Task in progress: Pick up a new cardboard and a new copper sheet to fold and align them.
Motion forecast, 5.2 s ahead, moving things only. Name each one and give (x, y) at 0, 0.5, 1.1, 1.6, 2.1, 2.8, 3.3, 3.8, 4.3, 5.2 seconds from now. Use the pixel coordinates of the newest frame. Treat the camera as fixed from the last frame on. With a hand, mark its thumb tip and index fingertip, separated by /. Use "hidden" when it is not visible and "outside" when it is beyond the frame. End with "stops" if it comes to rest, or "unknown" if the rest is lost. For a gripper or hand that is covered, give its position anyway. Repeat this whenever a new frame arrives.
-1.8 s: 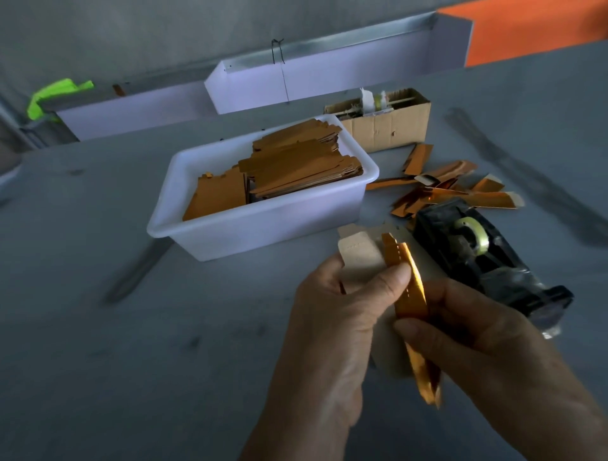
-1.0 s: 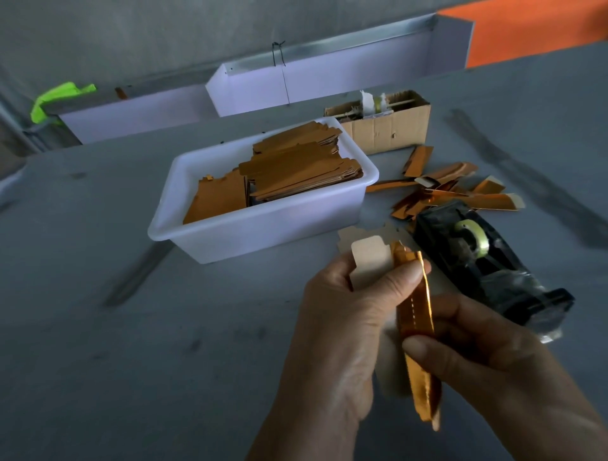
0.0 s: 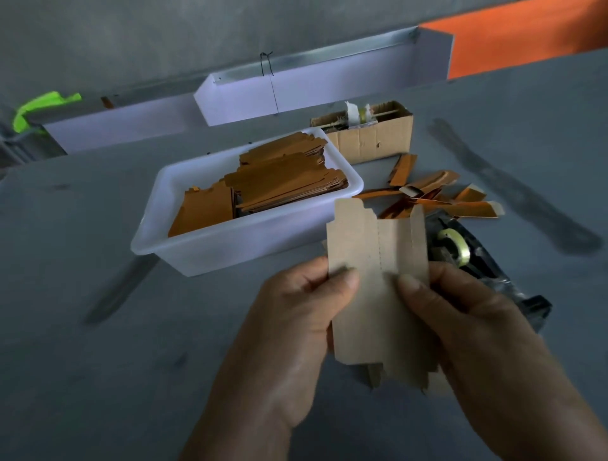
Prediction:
copper foil cardboard box blank: (380, 290) (367, 262) (376, 266) (378, 264) (378, 266) (375, 257) (383, 288) (382, 306) (340, 288) (346, 259)
left hand: (370, 279)/(383, 267) (348, 247)/(365, 226) (384, 250)/(367, 231) (380, 248)/(375, 236) (379, 245)/(369, 238) (383, 245)/(404, 252) (377, 262)/(393, 265) (369, 258)/(386, 251) (342, 269)/(336, 249) (348, 261)/(370, 273)
right hand: (399, 285)/(379, 279) (407, 260)/(384, 258) (412, 268)/(391, 252) (414, 274)/(393, 260) (406, 283)/(392, 243) (386, 287)/(382, 244) (396, 263)/(376, 256) (380, 283)/(375, 253) (376, 295)/(371, 275) (325, 316)/(335, 252)

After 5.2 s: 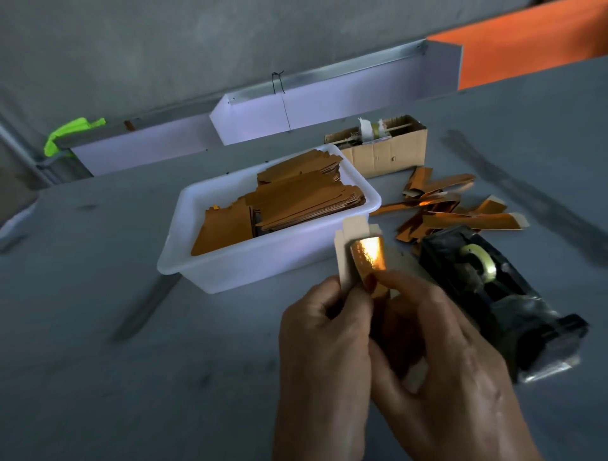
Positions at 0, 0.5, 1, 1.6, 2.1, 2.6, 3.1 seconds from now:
copper foil cardboard box blank: (371, 280) (374, 292) (363, 254) (366, 275) (370, 227) (382, 233) (385, 241)
left hand: (371, 281)/(395, 294) (375, 294)/(400, 278) (329, 278)/(338, 263) (341, 228)/(342, 209) (321, 223)/(346, 217) (337, 246)/(347, 229) (343, 244)/(349, 225)
right hand: (353, 339)/(360, 274) (374, 324)/(376, 284) (398, 281)/(385, 264) (386, 251)/(383, 249) (397, 227)/(390, 220) (421, 249)/(400, 234) (421, 254)/(403, 244)

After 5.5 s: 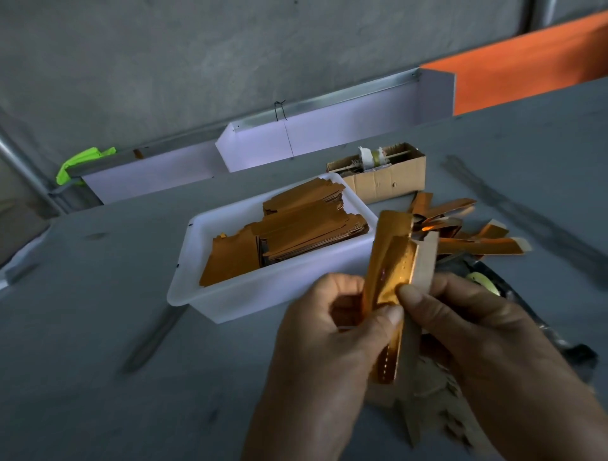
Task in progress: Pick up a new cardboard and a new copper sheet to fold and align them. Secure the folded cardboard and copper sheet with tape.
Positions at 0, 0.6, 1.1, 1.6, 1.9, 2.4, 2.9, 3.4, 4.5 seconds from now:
copper foil cardboard box blank: (397, 297) (380, 307) (384, 294) (363, 296) (373, 311) (393, 326) (404, 345) (429, 392) (503, 394)
left hand: (409, 303)/(399, 285) (390, 303)/(393, 293) (401, 288)/(404, 288) (382, 283)/(397, 295) (395, 279)/(395, 276) (399, 276)/(390, 274) (389, 334)/(354, 273) (426, 359)/(428, 360) (481, 362)/(497, 385)
right hand: (414, 305)/(382, 300) (402, 327)/(392, 308) (365, 342)/(391, 306) unknown

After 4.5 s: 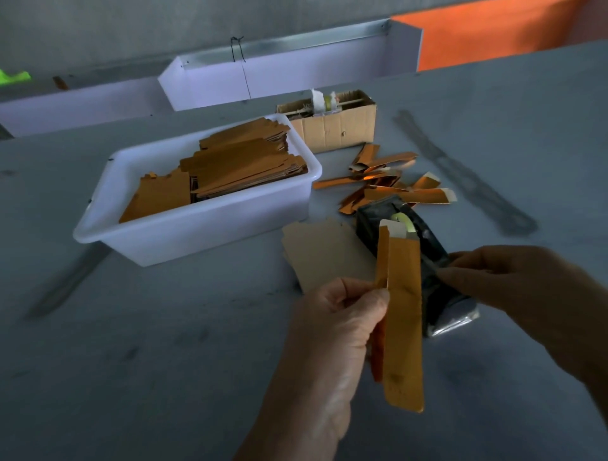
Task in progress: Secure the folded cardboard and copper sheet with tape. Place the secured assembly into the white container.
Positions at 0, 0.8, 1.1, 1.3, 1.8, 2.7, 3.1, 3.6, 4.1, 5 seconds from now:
copper foil cardboard box blank: (399, 314) (409, 311) (441, 310) (453, 308) (444, 304) (408, 304) (408, 304) (398, 280) (384, 218) (431, 191)
left hand: (386, 289)/(394, 305) (395, 287)/(405, 302) (426, 284)/(442, 299) (437, 277)/(446, 289) (432, 276)/(440, 283) (409, 284)/(415, 290) (409, 280)/(416, 299) (381, 284)/(398, 288) (320, 256)/(303, 273) (280, 266)/(271, 267)
right hand: (433, 273)/(437, 282) (470, 292)/(468, 284) (451, 296)/(450, 292) (434, 300)/(438, 305) (480, 289)/(479, 292) (428, 312)/(417, 224) (401, 307)/(401, 229) (369, 306)/(406, 254) (384, 209)/(377, 203) (405, 151)/(416, 136)

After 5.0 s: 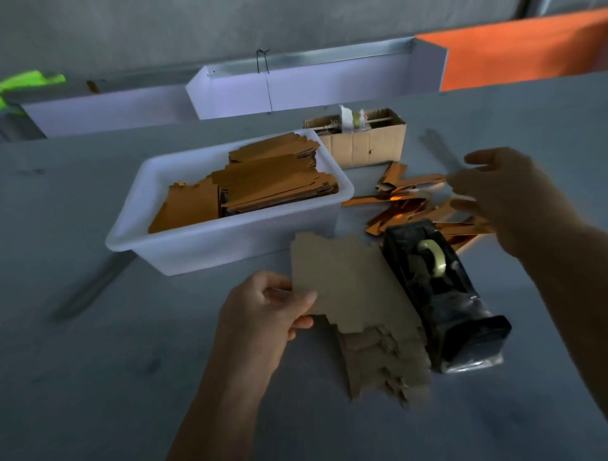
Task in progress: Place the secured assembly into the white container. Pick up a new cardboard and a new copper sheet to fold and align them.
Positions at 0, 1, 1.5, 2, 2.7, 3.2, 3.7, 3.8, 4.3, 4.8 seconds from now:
copper foil cardboard box blank: (347, 283) (342, 259) (343, 256) (365, 282) (379, 281) (349, 303) (330, 344) (327, 344) (339, 331) (330, 300)
left hand: (310, 288)/(301, 288) (305, 272)/(317, 265) (303, 264)/(315, 258) (326, 268)/(333, 264) (321, 312)/(326, 273) (308, 275)/(328, 264) (305, 292)/(318, 291) (308, 295)/(319, 294) (317, 279)/(311, 246) (332, 277)/(328, 263)
right hand: (443, 176)/(454, 161) (389, 291)/(359, 287) (385, 288)/(360, 275) (380, 300)/(354, 263) (374, 306)/(341, 277) (406, 255)/(398, 230) (348, 304)/(333, 291) (365, 296)/(336, 288) (347, 279)/(338, 276) (352, 280)/(352, 280)

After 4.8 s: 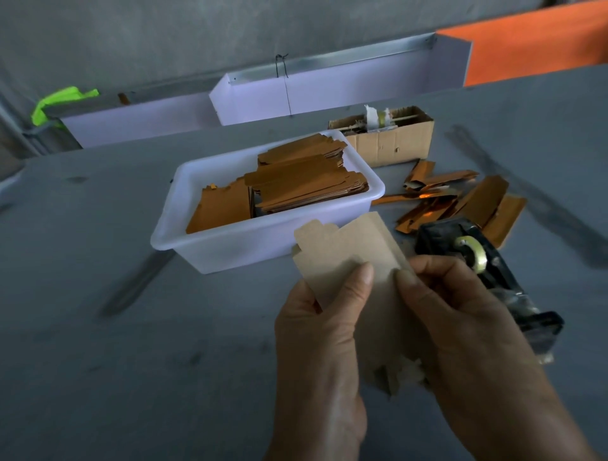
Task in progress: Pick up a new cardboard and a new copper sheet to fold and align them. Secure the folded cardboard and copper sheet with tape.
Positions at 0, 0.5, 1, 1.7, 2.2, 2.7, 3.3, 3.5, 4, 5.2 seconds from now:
copper foil cardboard box blank: (371, 295) (366, 301) (363, 296) (357, 297) (370, 316) (385, 322) (406, 316) (403, 308) (413, 281) (455, 350)
left hand: (376, 271)/(368, 259) (381, 278)/(361, 256) (370, 278)/(358, 263) (388, 279)/(381, 264) (380, 288)/(390, 275) (396, 314)/(412, 283) (396, 295)/(403, 291) (388, 293)/(393, 266) (406, 337)/(398, 321) (455, 338)/(459, 358)
right hand: (393, 275)/(393, 275) (396, 302)/(385, 289) (370, 320)/(389, 296) (375, 299)/(359, 277) (382, 323)/(359, 275) (400, 294)/(382, 283) (408, 273)/(385, 260) (404, 274)/(381, 263) (386, 282)/(377, 296) (554, 313)/(520, 292)

